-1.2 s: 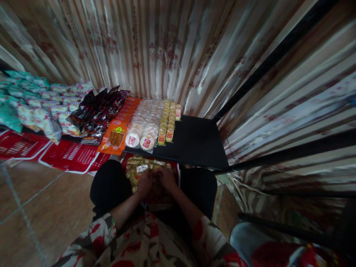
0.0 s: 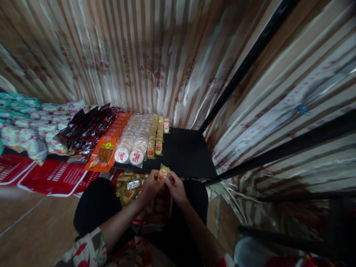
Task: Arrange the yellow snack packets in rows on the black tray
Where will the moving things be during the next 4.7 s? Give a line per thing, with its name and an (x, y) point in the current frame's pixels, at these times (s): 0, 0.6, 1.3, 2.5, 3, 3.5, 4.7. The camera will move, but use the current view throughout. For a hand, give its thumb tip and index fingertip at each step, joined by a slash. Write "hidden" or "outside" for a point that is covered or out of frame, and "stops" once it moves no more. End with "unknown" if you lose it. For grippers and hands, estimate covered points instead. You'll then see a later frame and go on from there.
yellow snack packet: (164, 172) (172, 139) (167, 129) stops
left hand: (162, 179)/(161, 175) (174, 148)/(171, 143) unknown
right hand: (164, 176)/(163, 173) (174, 140)/(175, 135) (168, 131)/(170, 127) (173, 136)/(174, 132) (170, 151)/(168, 147) (148, 187)/(145, 183) (147, 181)/(146, 176)

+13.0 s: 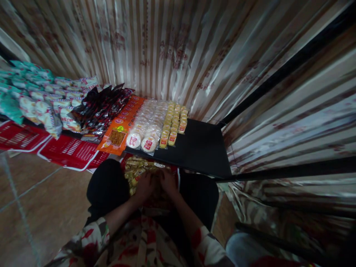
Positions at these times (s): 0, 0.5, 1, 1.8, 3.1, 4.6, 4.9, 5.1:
yellow snack packet: hidden hidden hidden (171, 169) (184, 130) stops
right hand: (162, 174)/(158, 169) (161, 174)/(157, 171) (162, 174)/(160, 169) (176, 171)/(178, 164) (185, 134)/(187, 128) unknown

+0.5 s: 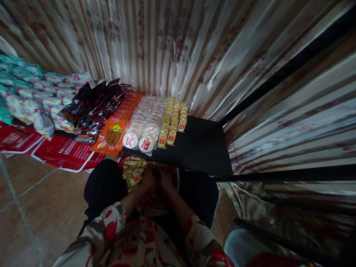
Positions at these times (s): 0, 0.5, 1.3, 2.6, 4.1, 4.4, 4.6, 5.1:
yellow snack packet: hidden hidden (169, 169) (183, 128) stops
right hand: (160, 174)/(156, 170) (161, 174)/(158, 169) (174, 172)/(177, 164) (184, 133)/(186, 126) unknown

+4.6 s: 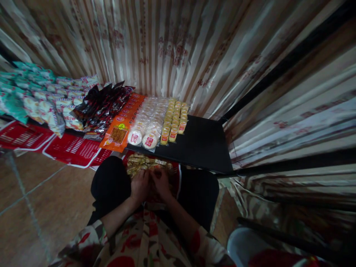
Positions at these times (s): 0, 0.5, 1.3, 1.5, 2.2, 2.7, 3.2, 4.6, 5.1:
yellow snack packet: hidden (172, 161) (183, 131) stops
yellow snack packet: hidden hidden hidden hidden hidden hidden hidden (172, 158) (186, 138)
left hand: (149, 178)/(149, 172) (168, 172)/(171, 163) (184, 148)/(186, 135) (184, 147)/(185, 135) (182, 150)/(184, 137) (166, 171)/(171, 162) (148, 165)/(150, 157) (168, 170)/(172, 163) (181, 157)/(186, 144)
right hand: (152, 172)/(155, 171) (175, 165)/(179, 159) (187, 134)/(190, 127) (185, 134)/(187, 127) (183, 136)/(187, 129) (173, 157)/(169, 151) (154, 173)/(151, 168) (174, 160)/(174, 154) (187, 139)/(189, 134)

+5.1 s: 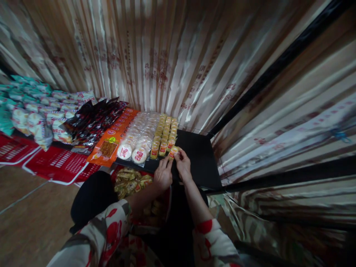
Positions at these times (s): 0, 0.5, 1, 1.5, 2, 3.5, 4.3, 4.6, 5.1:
yellow snack packet: hidden hidden hidden hidden hidden (157, 192) (165, 165) (162, 155) (161, 153)
left hand: (169, 172)/(174, 158) (170, 167)/(172, 156) (169, 167)/(172, 156) (153, 187)/(158, 186) (145, 203)/(147, 203) (155, 190)/(154, 189) (154, 180)/(153, 175) (156, 175)/(159, 168) (157, 169)/(162, 161)
right hand: (175, 154)/(177, 148) (173, 151)/(176, 146) (172, 152)/(173, 147) (170, 171)/(167, 169) (150, 201)/(148, 196) (158, 188)/(155, 183) (165, 165)/(169, 155) (162, 156)/(165, 147) (165, 159)/(166, 151)

